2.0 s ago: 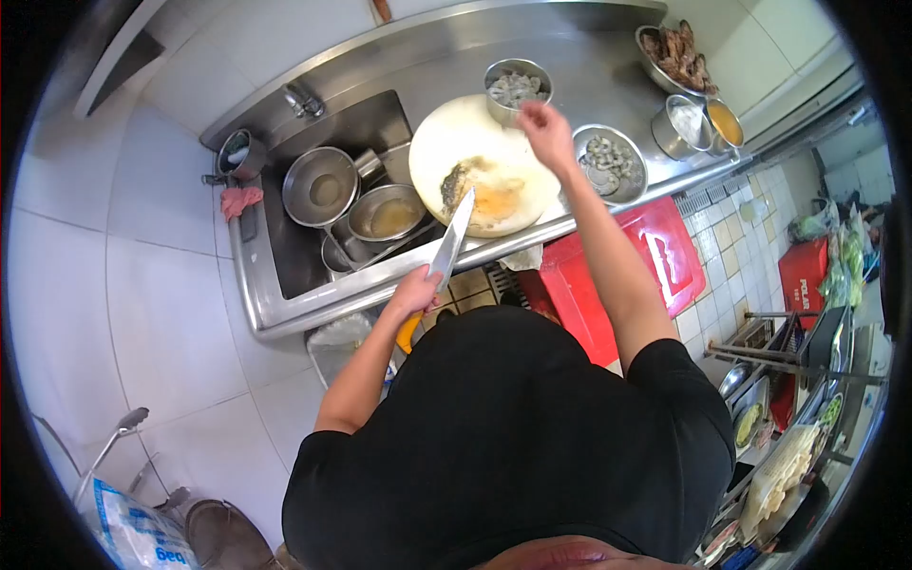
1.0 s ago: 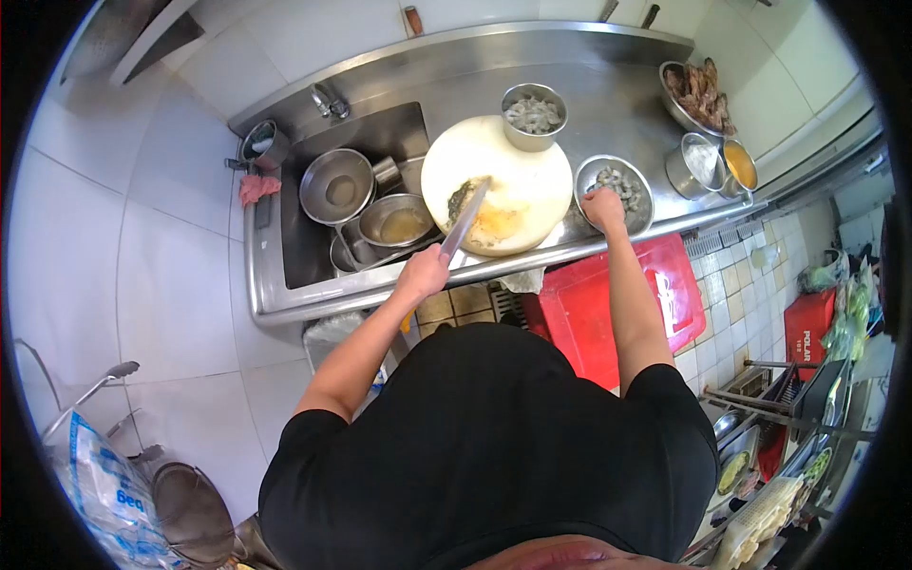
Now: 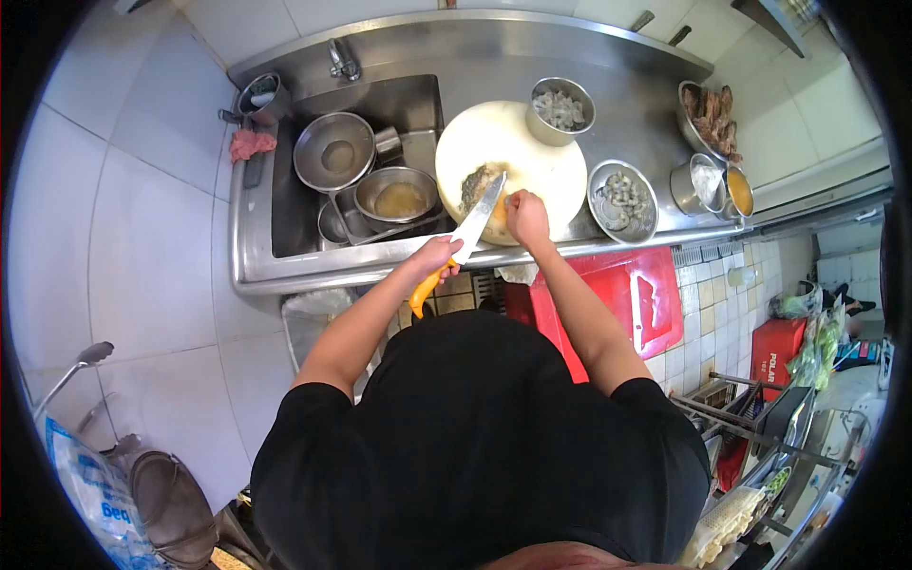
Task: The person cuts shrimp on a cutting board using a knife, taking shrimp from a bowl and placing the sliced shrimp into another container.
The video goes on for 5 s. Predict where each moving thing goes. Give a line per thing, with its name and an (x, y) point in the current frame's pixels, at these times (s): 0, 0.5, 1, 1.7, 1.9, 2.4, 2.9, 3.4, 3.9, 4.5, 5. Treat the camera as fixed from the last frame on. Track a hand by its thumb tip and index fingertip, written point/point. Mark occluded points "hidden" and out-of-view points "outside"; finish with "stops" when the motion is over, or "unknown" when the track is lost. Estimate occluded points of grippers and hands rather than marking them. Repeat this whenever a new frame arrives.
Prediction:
chef's knife with yellow handle: (466, 235) (458, 251) (431, 253) (460, 256) (457, 237) (460, 239) (461, 237) (416, 238) (449, 224) (455, 239) (465, 251)
raw peeled shrimp: hidden hidden hidden hidden hidden hidden hidden hidden (597, 217) (592, 190) (513, 204)
left hand: (463, 237)/(462, 247) (450, 258)/(450, 265) (420, 263)/(422, 270) (446, 258)/(440, 268) (444, 242)/(434, 249) (445, 246)/(433, 250) (445, 252)/(434, 257) (397, 253)/(391, 264) (428, 249)/(419, 249) (435, 260)/(425, 263) (455, 259)/(457, 271)
right hand: (509, 201)/(510, 198) (510, 201)/(509, 197) (511, 201)/(507, 188) (519, 216)/(523, 213) (518, 217)/(522, 213) (518, 218)/(522, 214) (526, 204)/(529, 190) (607, 205)/(609, 206) (603, 216)/(598, 215) (593, 184)/(595, 188) (518, 203)/(519, 196)

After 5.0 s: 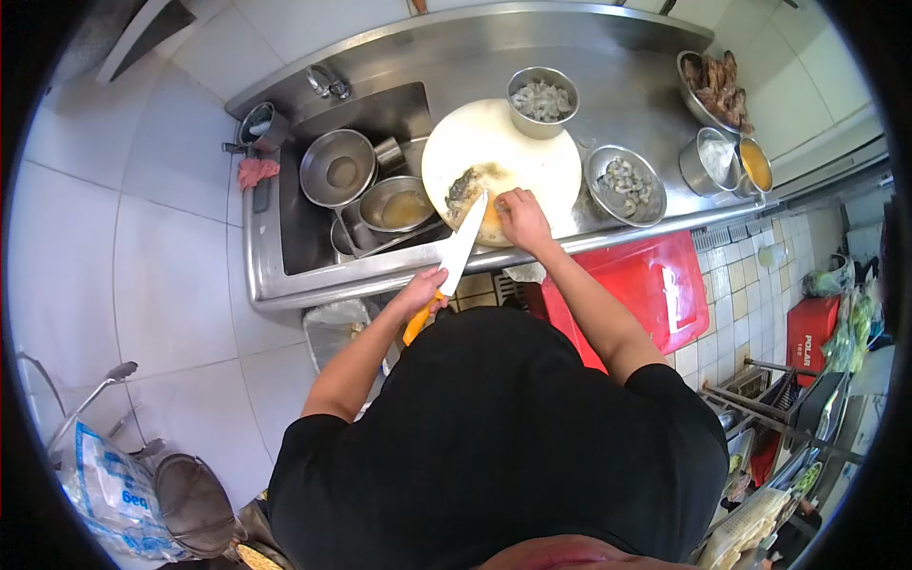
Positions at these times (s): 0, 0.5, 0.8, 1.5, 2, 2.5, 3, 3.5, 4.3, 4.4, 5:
chef's knife with yellow handle: (456, 256) (463, 240) (455, 260) (413, 255) (429, 231) (447, 231) (453, 239) (480, 241) (451, 248) (456, 242) (453, 264)
left hand: (447, 266)/(450, 277) (458, 241)/(460, 254) (447, 267)/(449, 279) (404, 265)/(411, 276) (421, 250)/(414, 257) (431, 244)/(424, 252) (439, 253)/(430, 261) (462, 254)/(450, 261) (444, 253)/(447, 264) (450, 246)/(452, 258) (444, 273)/(444, 284)
right hand: (504, 204)/(504, 197) (502, 204)/(501, 200) (495, 206)/(496, 202) (497, 208)/(495, 201) (501, 222)/(505, 218) (505, 221)/(509, 216) (601, 121)/(602, 121) (614, 199)/(619, 202) (506, 207)/(507, 202) stops

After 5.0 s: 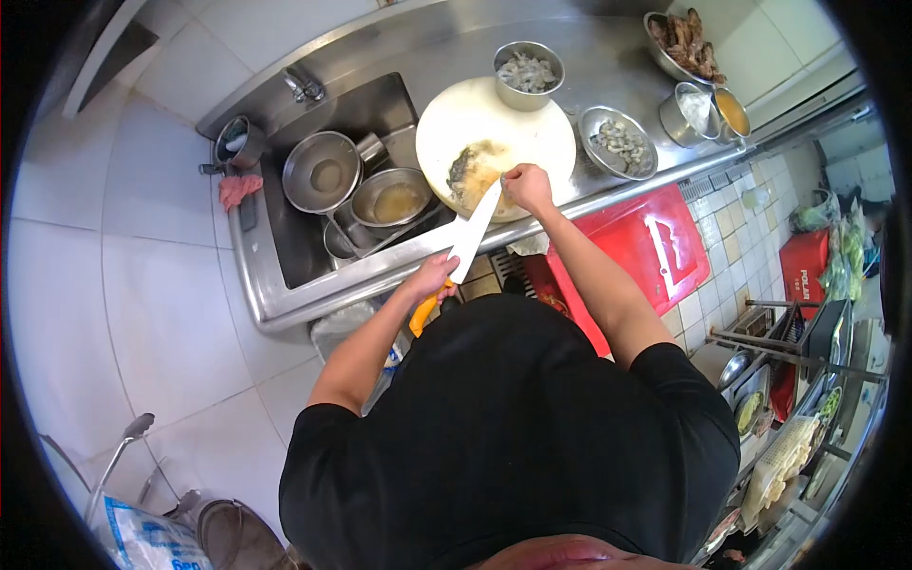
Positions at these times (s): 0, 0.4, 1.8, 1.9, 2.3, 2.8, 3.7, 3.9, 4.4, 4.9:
chef's knife with yellow handle: (466, 245) (429, 239) (470, 233) (470, 229) (474, 231) (473, 234) (469, 228) (473, 226) (458, 258) (459, 244)
raw peeled shrimp: (504, 180) (505, 179) (523, 178) (533, 141) hidden hidden hidden hidden hidden hidden
raw peeled shrimp: hidden hidden hidden hidden hidden (585, 127) (502, 184) stops
left hand: (459, 255)/(460, 266) (420, 249)/(424, 260) (456, 244)/(450, 256) (457, 242)/(449, 256) (461, 247)/(456, 262) (460, 250)/(453, 259) (465, 232)/(467, 244) (467, 231)/(469, 243) (449, 266)/(451, 278) (449, 250)/(448, 266)
right hand: (506, 177)/(508, 176) (511, 180)/(509, 173) (525, 181)/(532, 172) (532, 143)/(542, 135) (594, 120)/(594, 123) (586, 122)/(591, 127) (505, 183)/(504, 178) stops

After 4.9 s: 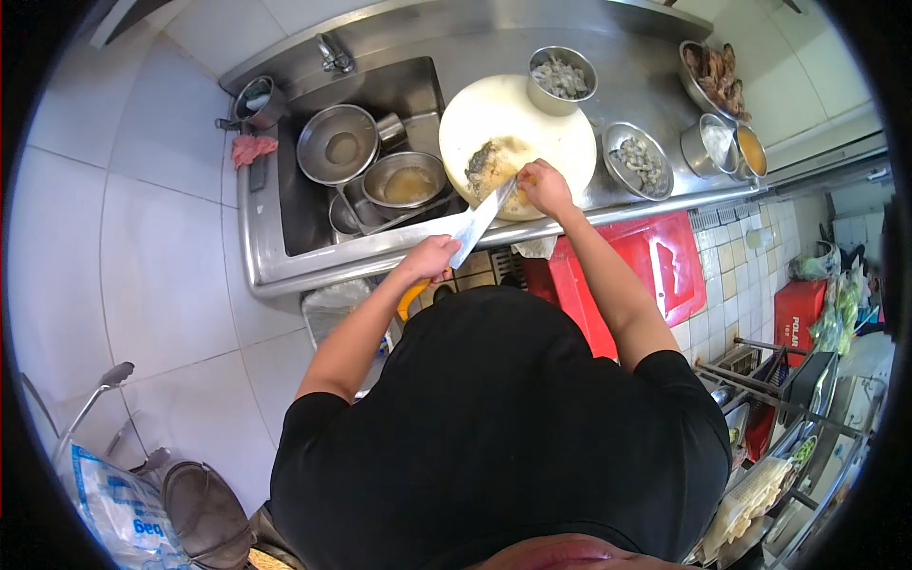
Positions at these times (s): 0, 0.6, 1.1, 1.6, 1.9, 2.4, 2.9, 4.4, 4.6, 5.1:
chef's knife with yellow handle: (469, 235) (464, 217) (466, 217) (458, 201) (469, 205) (471, 209) (494, 192) (479, 217) (478, 223) (460, 260)
raw peeled shrimp: (519, 181) (519, 174) (515, 176) (524, 190) (540, 169) hidden hidden hidden hidden hidden
left hand: (458, 239)/(454, 255) (450, 219)/(442, 234) (452, 224)/(443, 242) (446, 216)/(438, 226) (453, 222)/(443, 232) (459, 228)/(449, 240) (483, 213)/(470, 222) (471, 221)/(474, 230) (469, 227)/(470, 237) (448, 268)/(451, 277)
right hand: (523, 181)/(524, 177) (524, 173)/(523, 172) (524, 177)/(522, 170) (529, 192)/(529, 183) (542, 171)/(544, 165) (633, 151)/(633, 144) (628, 169)/(631, 168) (517, 180)/(518, 177) stops

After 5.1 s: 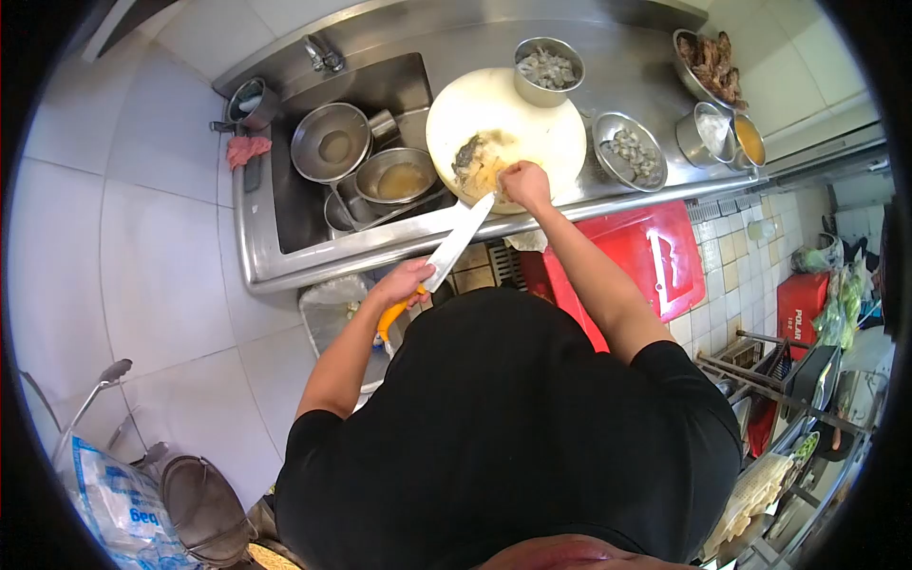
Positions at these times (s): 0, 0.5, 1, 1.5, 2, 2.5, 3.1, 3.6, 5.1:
chef's knife with yellow handle: (447, 254) (455, 232) (457, 217) (457, 215) (451, 215) (453, 217) (457, 212) (461, 214) (438, 227)
raw peeled shrimp: (502, 180) (502, 176) (502, 177) (499, 176) (545, 87) hidden hidden hidden hidden
left hand: (435, 262)/(438, 271) (445, 237)/(445, 249) (440, 228)/(436, 241) (440, 228)/(435, 241) (436, 237)/(427, 239) (439, 245)/(429, 247) (443, 243)/(432, 247) (452, 227)/(449, 238) (429, 239)/(433, 250)
right hand: (504, 173)/(505, 174) (506, 178)/(507, 174) (508, 176)/(507, 173) (505, 182)/(501, 171) (545, 88)/(545, 82) (629, 142)/(637, 139) (616, 153)/(621, 148) (512, 191)/(514, 175) (507, 180)/(510, 169)

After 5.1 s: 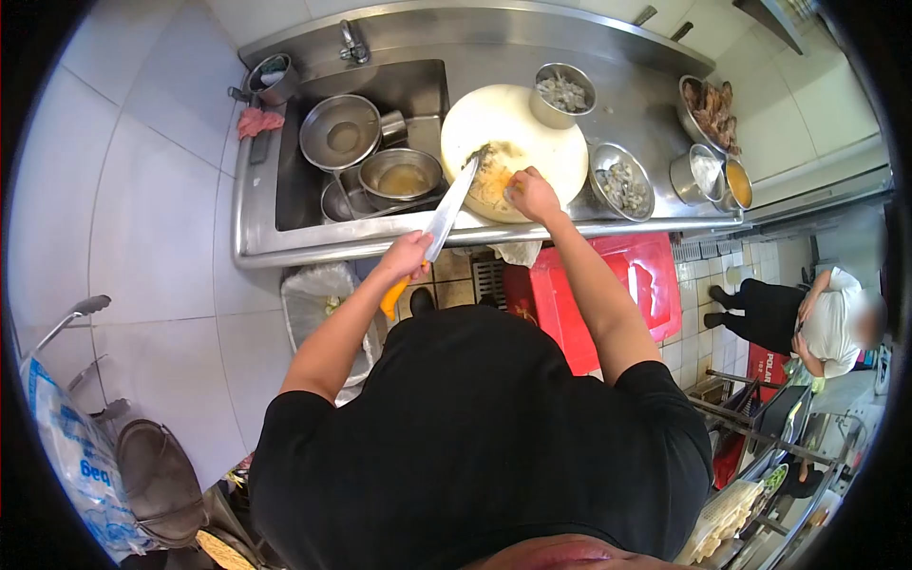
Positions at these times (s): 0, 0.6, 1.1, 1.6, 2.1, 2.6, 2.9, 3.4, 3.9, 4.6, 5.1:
chef's knife with yellow handle: (442, 222) (472, 225) (455, 212) (458, 210) (461, 207) (476, 193) stops
raw peeled shrimp: (509, 190) (518, 195) (517, 180) (565, 79) hidden hidden hidden hidden hidden hidden hidden
raw peeled shrimp: hidden hidden hidden hidden hidden hidden (611, 184) (551, 156) (522, 172) (531, 172) (535, 165)
left hand: (432, 233)/(434, 244) (457, 227)/(449, 241) (439, 218)/(432, 225) (436, 225)/(428, 233) (448, 223)/(437, 228) (463, 211)/(452, 209) stops
right hand: (512, 189)/(517, 179) (518, 199)/(525, 190) (520, 184)/(523, 171) (565, 80)/(575, 77) (625, 174)/(635, 169) (612, 197)/(625, 179) (611, 186)/(614, 183) (553, 155)/(559, 157) (526, 170)/(531, 172) (528, 179)/(534, 174) (535, 177)/(537, 168)

